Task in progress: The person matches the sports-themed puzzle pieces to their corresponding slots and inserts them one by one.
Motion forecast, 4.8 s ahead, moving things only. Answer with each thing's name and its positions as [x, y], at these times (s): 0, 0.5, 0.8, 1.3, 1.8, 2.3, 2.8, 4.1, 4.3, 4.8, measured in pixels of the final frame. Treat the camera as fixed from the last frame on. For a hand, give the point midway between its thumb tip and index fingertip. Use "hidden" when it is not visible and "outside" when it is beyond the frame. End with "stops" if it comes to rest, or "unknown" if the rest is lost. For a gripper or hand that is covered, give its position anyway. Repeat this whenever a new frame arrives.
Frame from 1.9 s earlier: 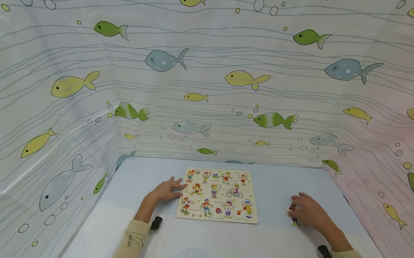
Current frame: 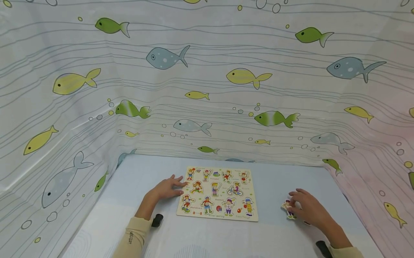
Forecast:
puzzle piece of child in purple cap and shorts: [289, 209] [282, 206] [276, 204] [266, 202] [257, 201] [246, 202] [240, 204] [230, 205] stops
right hand: [287, 212] [278, 208] [273, 206] [262, 204] [252, 203] [242, 204] [236, 205] [227, 207] stops

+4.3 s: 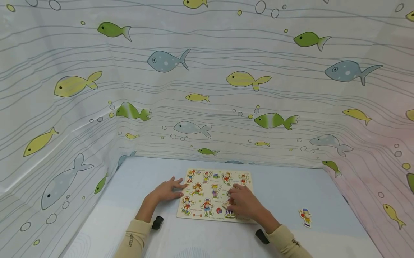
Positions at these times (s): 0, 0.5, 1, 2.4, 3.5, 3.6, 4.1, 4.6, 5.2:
right hand: [226, 209] [226, 210] [225, 211] [235, 207] [256, 210] [257, 209] [266, 209] [275, 210] [284, 211]

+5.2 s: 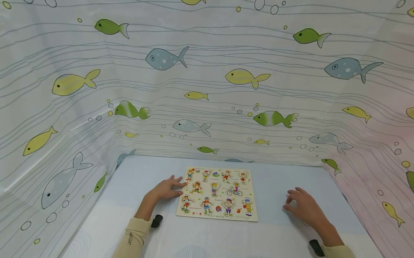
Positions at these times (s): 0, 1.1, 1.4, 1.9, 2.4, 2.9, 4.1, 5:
puzzle piece of child in yellow shirt with red ball: [305, 215] [305, 215] [305, 215] [305, 214] [305, 215] hidden [277, 203] [260, 202]
right hand: [283, 209] [297, 213] [299, 213] [301, 215] [302, 216] unknown

